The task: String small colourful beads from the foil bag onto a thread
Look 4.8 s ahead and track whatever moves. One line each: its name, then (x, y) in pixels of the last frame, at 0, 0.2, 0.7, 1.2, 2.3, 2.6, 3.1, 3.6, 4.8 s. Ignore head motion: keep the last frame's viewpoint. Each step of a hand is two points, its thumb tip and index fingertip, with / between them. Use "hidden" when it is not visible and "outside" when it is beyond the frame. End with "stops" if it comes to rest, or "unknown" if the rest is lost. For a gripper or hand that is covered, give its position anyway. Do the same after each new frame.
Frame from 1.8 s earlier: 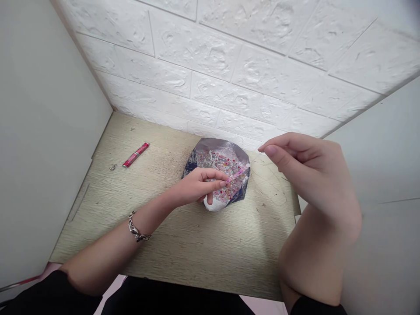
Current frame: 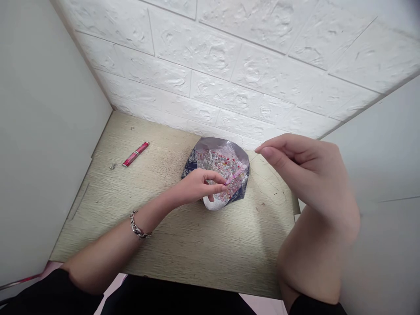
thin thread strung with pink beads: (235, 176) (234, 177) (234, 178) (231, 175) (230, 173) (230, 174) (229, 176) (229, 177) (218, 177)
left hand: (228, 189)/(226, 189) (229, 188)/(225, 191) (228, 190)/(226, 189) (229, 186)/(227, 183) (226, 184)/(231, 180) (226, 183)/(233, 180) (227, 184)/(233, 182) (226, 188)/(232, 182) (222, 174)/(222, 183)
right hand: (267, 152)/(257, 157) (266, 151)/(257, 158) (264, 154)/(257, 161) (251, 161)/(246, 168) (243, 168)/(237, 177) (243, 169)/(236, 178) (238, 173)/(233, 182) (237, 173)/(232, 181) (224, 177)/(212, 176)

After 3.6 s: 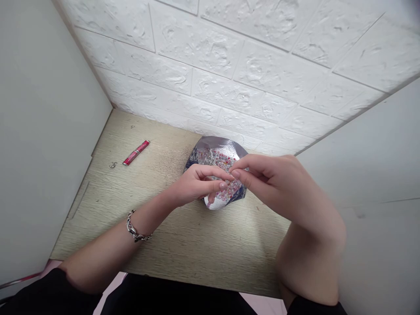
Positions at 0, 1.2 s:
thin thread strung with pink beads: (230, 177) (219, 177)
left hand: (228, 188)/(233, 182) (223, 174)/(223, 182)
right hand: (238, 173)/(234, 181) (225, 176)/(213, 176)

